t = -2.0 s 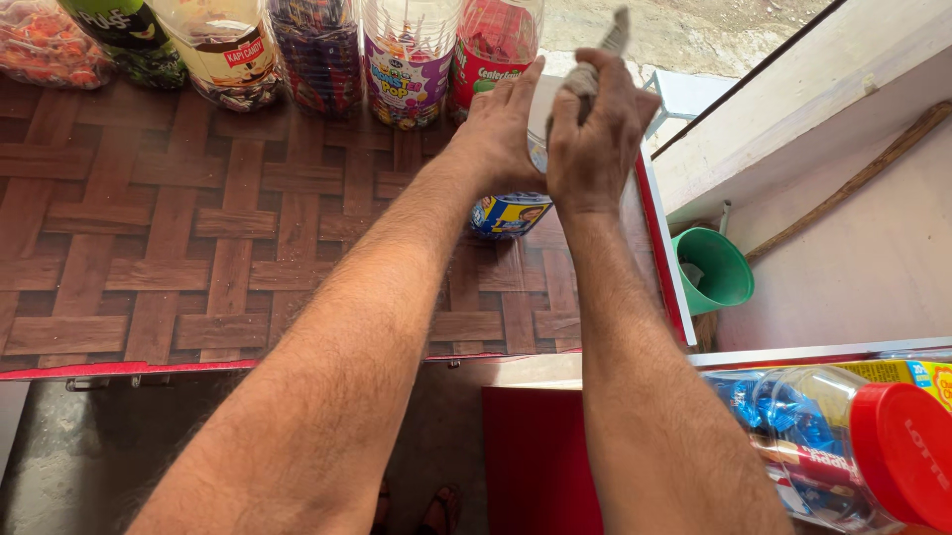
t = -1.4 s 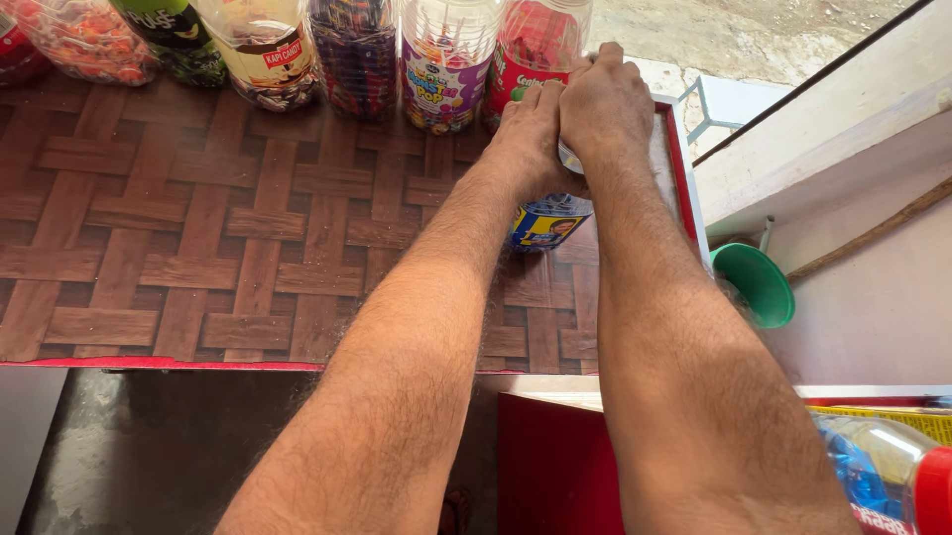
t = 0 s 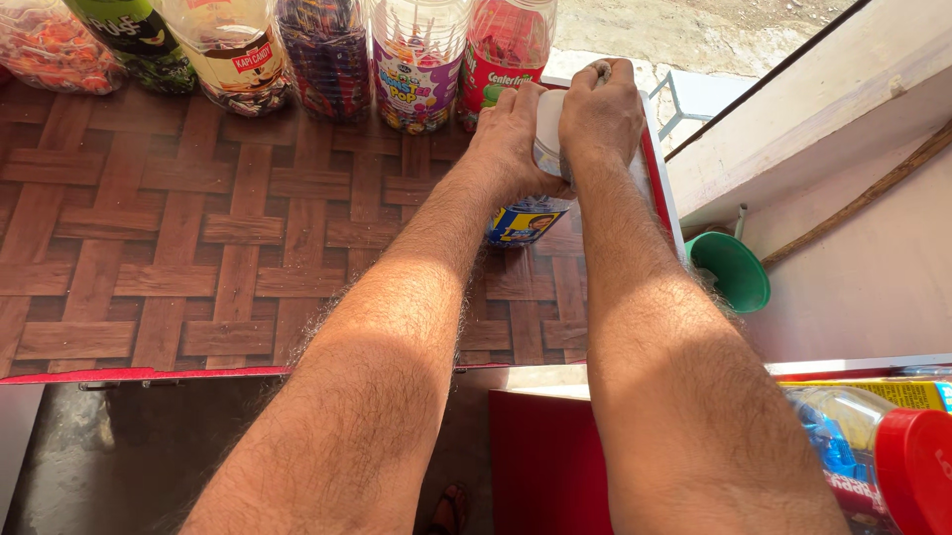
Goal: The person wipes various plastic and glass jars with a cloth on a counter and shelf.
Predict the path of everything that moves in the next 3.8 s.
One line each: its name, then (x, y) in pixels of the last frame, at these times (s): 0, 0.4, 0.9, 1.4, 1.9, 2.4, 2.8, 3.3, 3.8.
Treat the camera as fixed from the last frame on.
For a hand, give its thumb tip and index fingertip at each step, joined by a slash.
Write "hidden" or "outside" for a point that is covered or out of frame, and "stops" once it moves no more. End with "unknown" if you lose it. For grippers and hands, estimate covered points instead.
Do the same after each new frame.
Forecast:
grey wiping cloth: (599, 71) (609, 76) (581, 186) (617, 131) (641, 130) (608, 152) (603, 117) (593, 121) (751, 207)
blue-label Center Fresh jar: (533, 193) (542, 182) (569, 141) (584, 135) (595, 116) (611, 88) (593, 58) (562, 80) (562, 80)
left hand: (568, 205)/(540, 88) (575, 196)/(554, 89) (620, 129)/(532, 81) (638, 124)/(547, 66) (649, 105)/(556, 56) (628, 104)/(577, 38) (587, 119)/(566, 44) (598, 77)/(556, 79) (747, 195)/(725, 199)
right hand: (593, 71)/(597, 77) (617, 68)/(609, 75) (615, 168)/(605, 160) (645, 139)/(623, 137) (631, 144)/(635, 141) (560, 136)/(635, 132) (561, 111)/(607, 112) (625, 89)/(589, 95) (792, 215)/(745, 207)

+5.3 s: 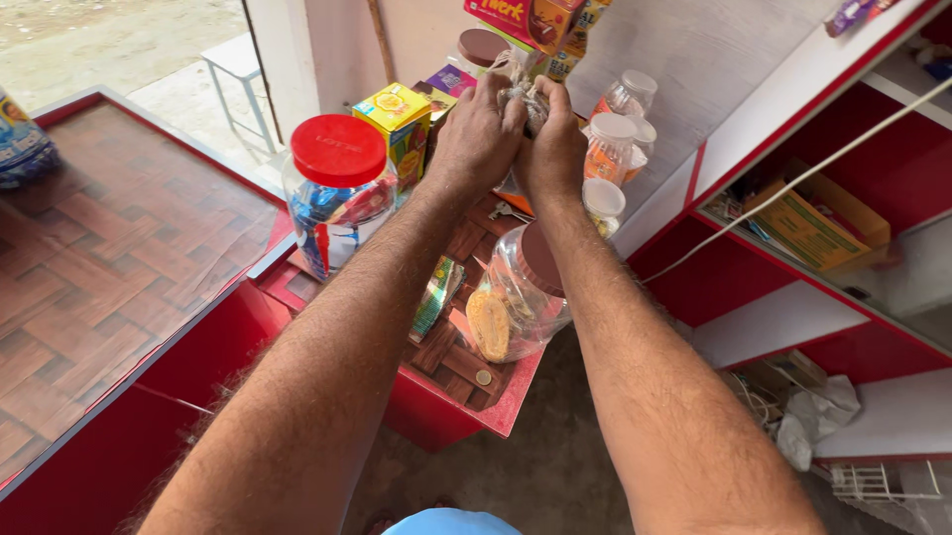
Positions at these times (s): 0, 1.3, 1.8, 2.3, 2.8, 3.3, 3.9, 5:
grey wiping cloth: (521, 92) (601, 188) (591, 136) (573, 34) outside outside outside (2, 182)
yellow-label candy jar: (599, 211) (563, 253) (537, 219) (495, 165) (165, 154) (18, 257) (23, 222) (42, 174)
left hand: (515, 100)/(499, 80) (596, 195)/(578, 188) (592, 155)/(539, 157) (539, 14)/(455, 17) outside outside outside outside
right hand: (508, 110)/(537, 83) (571, 224)/(600, 185) (562, 196)/(589, 175) (490, 89)/(535, 38) outside outside outside outside

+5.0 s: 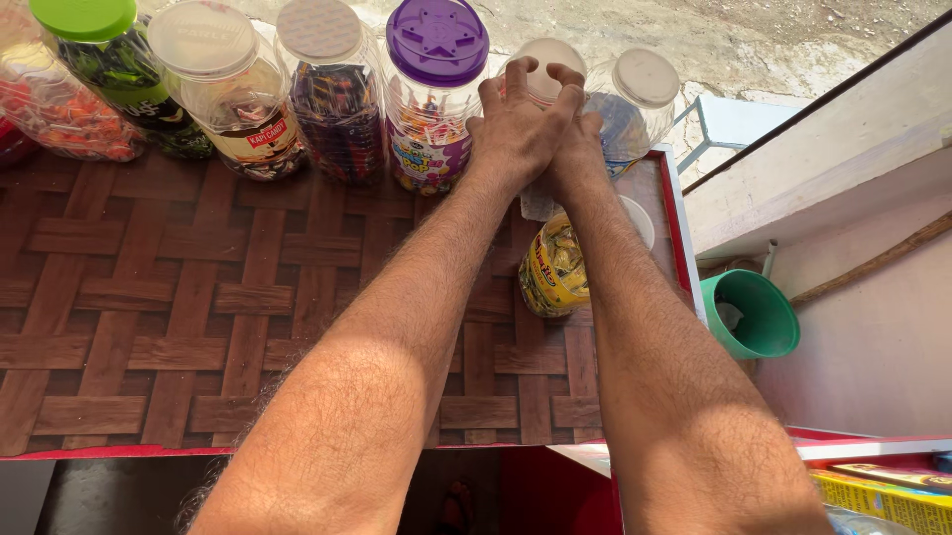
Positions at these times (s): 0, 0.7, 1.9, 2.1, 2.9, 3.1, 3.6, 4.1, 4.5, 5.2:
grey wiping cloth: (538, 201) (534, 215) (307, 269) (336, 272) (641, 174) (642, 168) (606, 159) (483, 223) (506, 265) (631, 203)
blue-label Center Fresh jar: (628, 111) (628, 111) (628, 111) (628, 111) (663, 88) (658, 80) (567, 115) (437, 214) (363, 208) (369, 179)
red-label Center Fruit jar: (538, 107) (560, 126) (301, 154) (278, 142) (242, 153) stops
yellow-label candy jar: (573, 260) (573, 260) (573, 260) (573, 260) (573, 260) (573, 260) (573, 260) (573, 260) (573, 260) (585, 289)
left hand: (576, 93)/(525, 57) (577, 109)/(532, 84) (292, 134)/(223, 98) (281, 124)/(178, 79) (673, 61)/(631, 30) (676, 58)/(624, 21) (602, 48)/(546, 17) (447, 107)/(392, 104) (466, 170)/(406, 120) (617, 315)/(640, 163)
right hand: (506, 158)/(524, 95) (507, 181)/(554, 89) (251, 208)/(285, 106) (268, 203)/(293, 106) (624, 116)/(726, 36) (615, 113)/(715, 43) (598, 98)/(629, 90) (454, 146)/(485, 131) (473, 179)/(498, 144) (601, 210)/(635, 181)

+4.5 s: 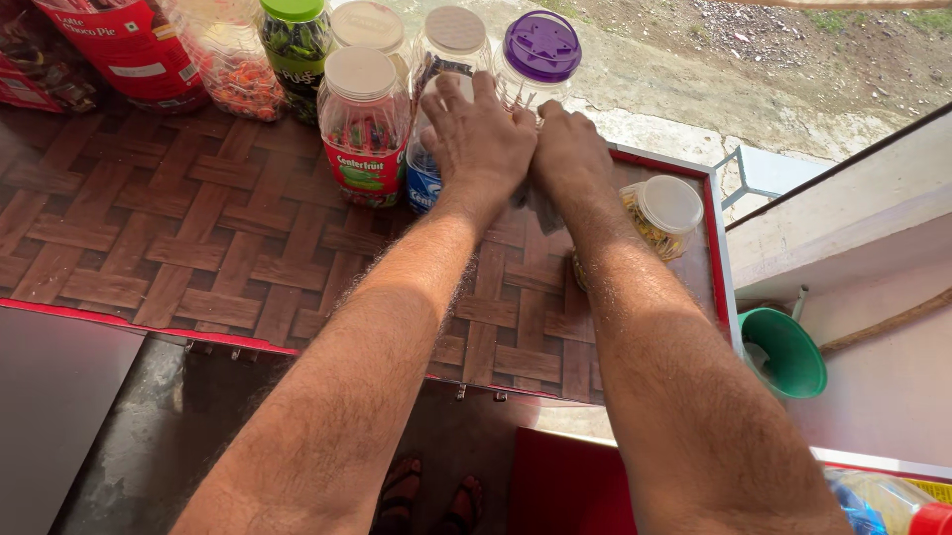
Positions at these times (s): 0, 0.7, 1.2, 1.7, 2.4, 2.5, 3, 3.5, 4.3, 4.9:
grey wiping cloth: (544, 205) (644, 164) (604, 137) (591, 125) (592, 120) (594, 119) (585, 104) (584, 125) (591, 111) (599, 103)
yellow-label candy jar: (646, 226) (602, 239) (564, 215) (554, 199) (553, 206) (553, 207) (548, 214) (555, 219) stops
left hand: (525, 120)/(485, 83) (629, 252)/(653, 129) (596, 212)/(592, 95) (576, 198)/(566, 100) (577, 201)/(565, 102) (574, 199)/(563, 106) (572, 197)/(578, 115) (596, 198)/(557, 110) (592, 191)/(565, 113) (590, 193)/(567, 107)
right hand: (527, 132)/(546, 112) (621, 167)/(649, 149) (589, 136)/(633, 97) (568, 129)/(614, 83) (568, 132)/(611, 82) (572, 133)/(611, 88) (575, 126)/(591, 92) (580, 146)/(590, 92) (587, 141)/(594, 97) (583, 127)/(604, 88)

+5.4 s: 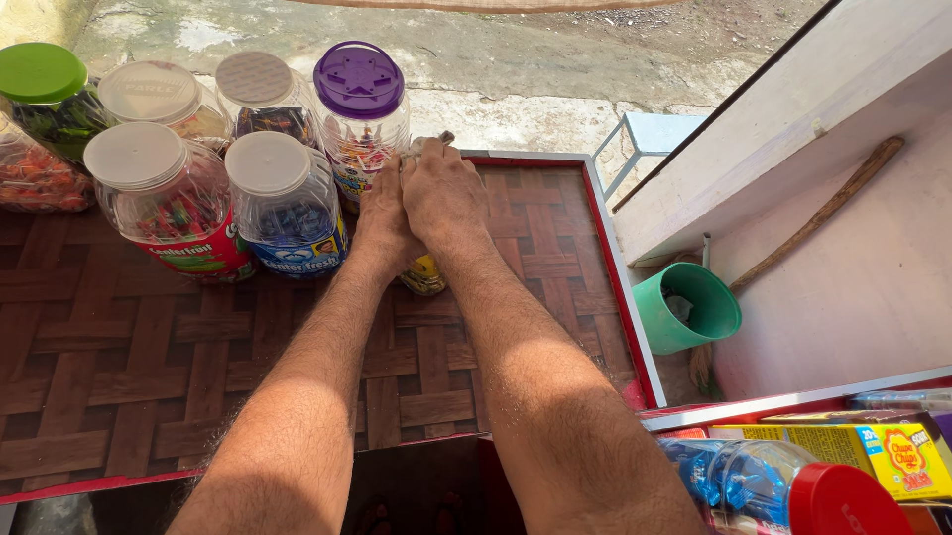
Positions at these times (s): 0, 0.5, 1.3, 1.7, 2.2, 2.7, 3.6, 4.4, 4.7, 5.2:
grey wiping cloth: (425, 147) (417, 145) (426, 133) (474, 184) (457, 167) (467, 257) (462, 210) (460, 153) (424, 157) (415, 147)
yellow-label candy jar: (421, 260) (424, 255) (428, 235) (431, 223) (429, 216) (432, 217) (430, 219) (430, 221) (421, 230) (414, 237)
left hand: (452, 240)/(394, 155) (445, 231)/(396, 149) (451, 245)/(402, 155) (447, 232)/(406, 148) (459, 163)/(399, 133) (430, 158)/(403, 136) (420, 157)/(394, 125) (443, 224)/(440, 161) (447, 204)/(398, 139) (434, 213)/(395, 143)
right hand: (408, 162)/(432, 151) (407, 168)/(424, 138) (423, 135)/(436, 150) (488, 167)/(482, 175) (478, 165)/(457, 178) (476, 202)/(465, 206) (463, 184)/(451, 193) (470, 171)/(463, 167) (436, 175)/(436, 141) (420, 168)/(428, 145)

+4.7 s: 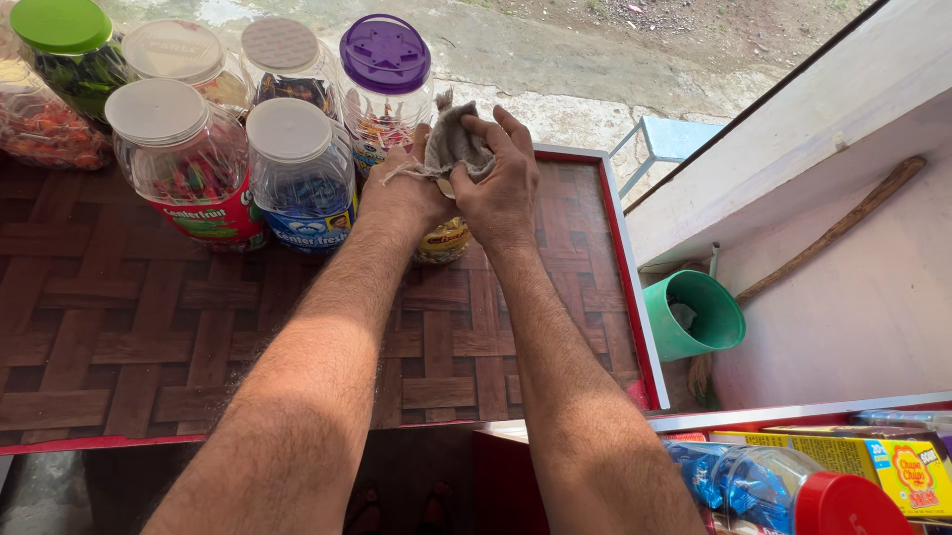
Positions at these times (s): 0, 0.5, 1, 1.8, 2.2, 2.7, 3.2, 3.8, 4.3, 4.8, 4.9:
grey wiping cloth: (454, 143) (444, 133) (457, 140) (462, 136) (531, 185) (509, 200) (485, 228) (502, 169) (452, 114) (472, 114) (490, 118)
yellow-label candy jar: (443, 220) (434, 228) (450, 226) (452, 217) (476, 202) (478, 193) (474, 179) (464, 175) (454, 202) (460, 199) (464, 195)
left hand: (472, 194)/(426, 124) (457, 203)/(421, 129) (464, 243)/(429, 154) (457, 173)/(456, 155) (491, 194)/(487, 146) (509, 166)/(477, 113) (502, 152)/(446, 107) (480, 140)/(441, 109) (453, 167)/(472, 164) (471, 152)/(457, 111) (466, 151)/(455, 113)
right hand: (464, 163)/(468, 128) (447, 155)/(456, 132) (453, 155)/(471, 133) (475, 152)/(477, 130) (523, 187)/(537, 188) (508, 210)/(517, 194) (474, 229)/(483, 216) (481, 202)/(501, 177) (470, 118)/(460, 109) (493, 127)/(513, 140) (507, 134)/(525, 152)

